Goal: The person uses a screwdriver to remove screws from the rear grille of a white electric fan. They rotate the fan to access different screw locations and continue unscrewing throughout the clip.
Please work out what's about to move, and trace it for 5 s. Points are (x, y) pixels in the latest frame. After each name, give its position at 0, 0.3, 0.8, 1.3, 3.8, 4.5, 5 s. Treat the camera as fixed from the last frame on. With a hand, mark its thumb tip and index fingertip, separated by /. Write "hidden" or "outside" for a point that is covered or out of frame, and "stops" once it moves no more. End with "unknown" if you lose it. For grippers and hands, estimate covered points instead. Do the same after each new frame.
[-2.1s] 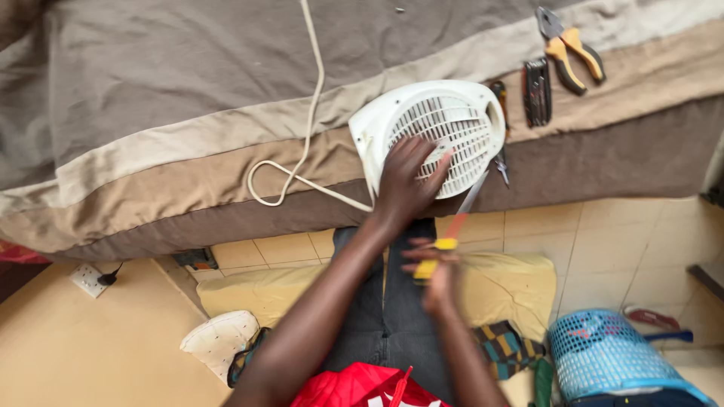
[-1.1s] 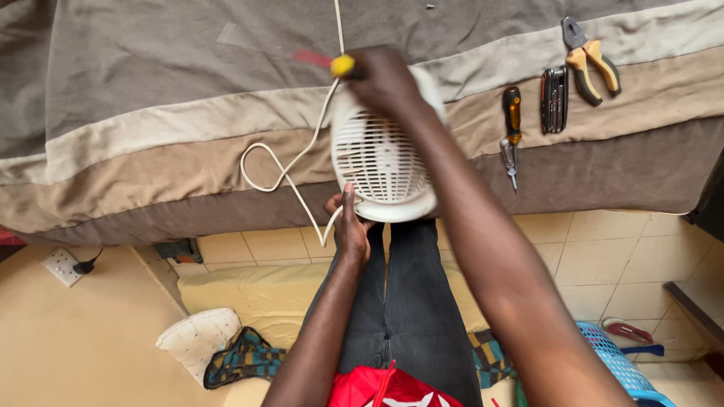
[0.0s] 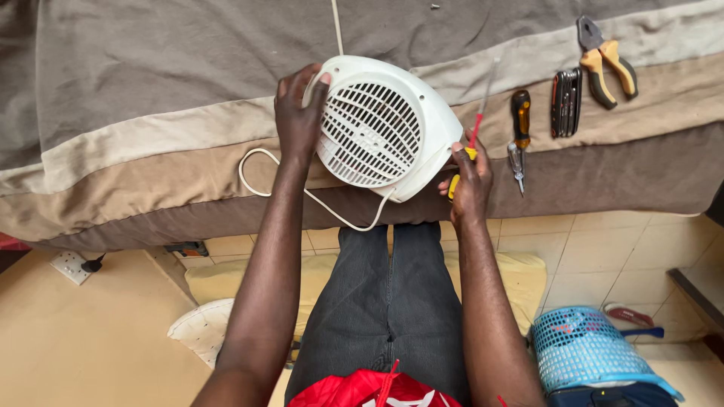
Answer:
white electric fan: (385, 128) (407, 147) (412, 139) (430, 149) (435, 142) stops
yellow and black screwdriver with red shaft: (469, 149) (494, 149) (497, 121) (520, 131) (524, 148) (444, 202) (448, 202)
left hand: (324, 75)/(311, 65) (342, 121)/(329, 111) (346, 113)/(336, 115) (355, 136)/(362, 132) (396, 1)/(402, 4) (391, 104)/(399, 95) (396, 103)/(402, 94)
right hand: (455, 148)/(463, 135) (466, 155)/(472, 151) (475, 130)/(492, 131) (499, 137)/(500, 143) (517, 165)/(520, 149) (445, 224)/(448, 194) (452, 222)/(453, 195)

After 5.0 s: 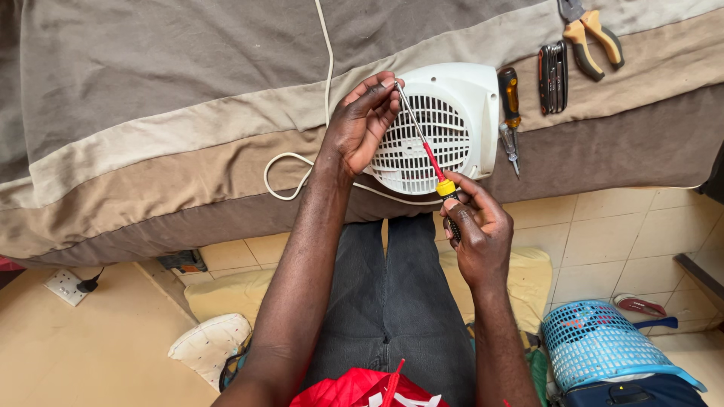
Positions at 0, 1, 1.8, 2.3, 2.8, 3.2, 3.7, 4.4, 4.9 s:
white electric fan: (430, 129) (430, 129) (430, 129) (430, 129) (430, 129) (430, 129) (430, 126) (448, 161) (421, 132)
yellow and black screwdriver with red shaft: (443, 182) (438, 155) (421, 118) (417, 108) (418, 103) (422, 100) (439, 101) (495, 194) (464, 206)
small metal screw: (397, 83) (434, 78) (432, 86) (428, 85) (426, 84) (429, 82) hidden hidden hidden
left hand: (385, 86)/(390, 76) (424, 75)/(429, 72) (425, 79)/(428, 80) (424, 76)/(424, 80) (423, 75)/(421, 80) (420, 68)/(418, 76) (412, 72)/(405, 67) (450, 144)/(421, 120) (420, 145)/(389, 83)
right hand: (449, 202)/(449, 174) (436, 197)/(454, 147) (407, 143)/(429, 109) (405, 127)/(422, 103) (408, 124)/(425, 98) (419, 121)/(430, 92) (451, 116)/(449, 95) (544, 221)/(518, 203) (483, 218)/(479, 209)

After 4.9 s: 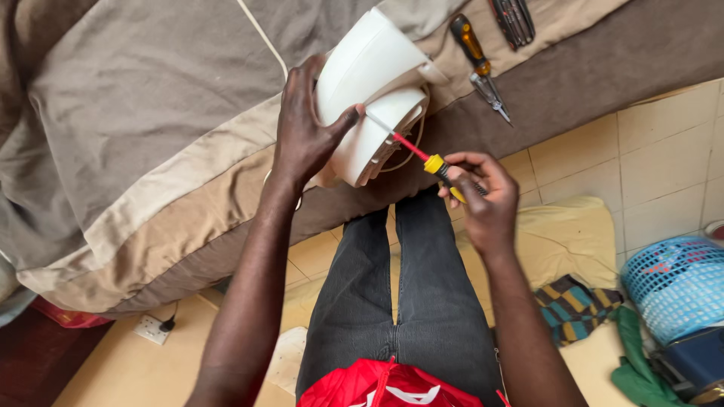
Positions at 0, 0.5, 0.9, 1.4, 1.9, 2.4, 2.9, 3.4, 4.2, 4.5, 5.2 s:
white electric fan: (371, 97) (363, 97) (359, 104) (351, 98) (353, 92) stops
yellow and black screwdriver with red shaft: (431, 162) (414, 162) (417, 159) (404, 159) (403, 154) (407, 155) (405, 155) (397, 156) stops
left hand: (369, 111)/(318, 58) (350, 114)/(302, 47) (347, 120)/(301, 62) (337, 113)/(290, 53) (343, 110)/(303, 57) (342, 110)/(299, 56) (340, 110)/(297, 57) (339, 108)/(298, 51) (338, 109)/(294, 53) (339, 110)/(297, 54) (334, 105)/(290, 52)
right hand: (452, 169)/(451, 161) (425, 173)/(420, 175) (424, 181)/(447, 147) (430, 156)/(419, 154) (417, 180)/(422, 153) (424, 178)/(428, 159) (416, 181)/(441, 149) (434, 164)/(412, 168) (432, 152)/(414, 159) (414, 174)/(424, 155) (417, 167)/(421, 151)

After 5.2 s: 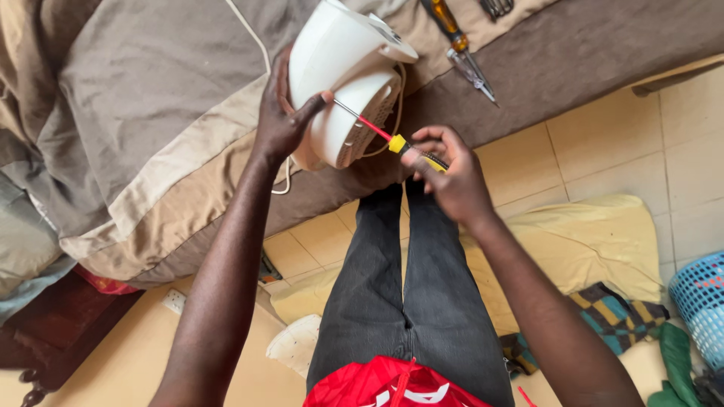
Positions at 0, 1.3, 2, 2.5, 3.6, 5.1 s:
left hand: (332, 98)/(293, 48) (333, 92)/(296, 36) (345, 92)/(309, 35) (336, 89)/(300, 30) stops
right hand: (412, 157)/(419, 142) (418, 137)/(422, 119) (435, 138)/(437, 115) (432, 118)/(410, 126) (431, 128)/(417, 134) (425, 160)/(433, 134)

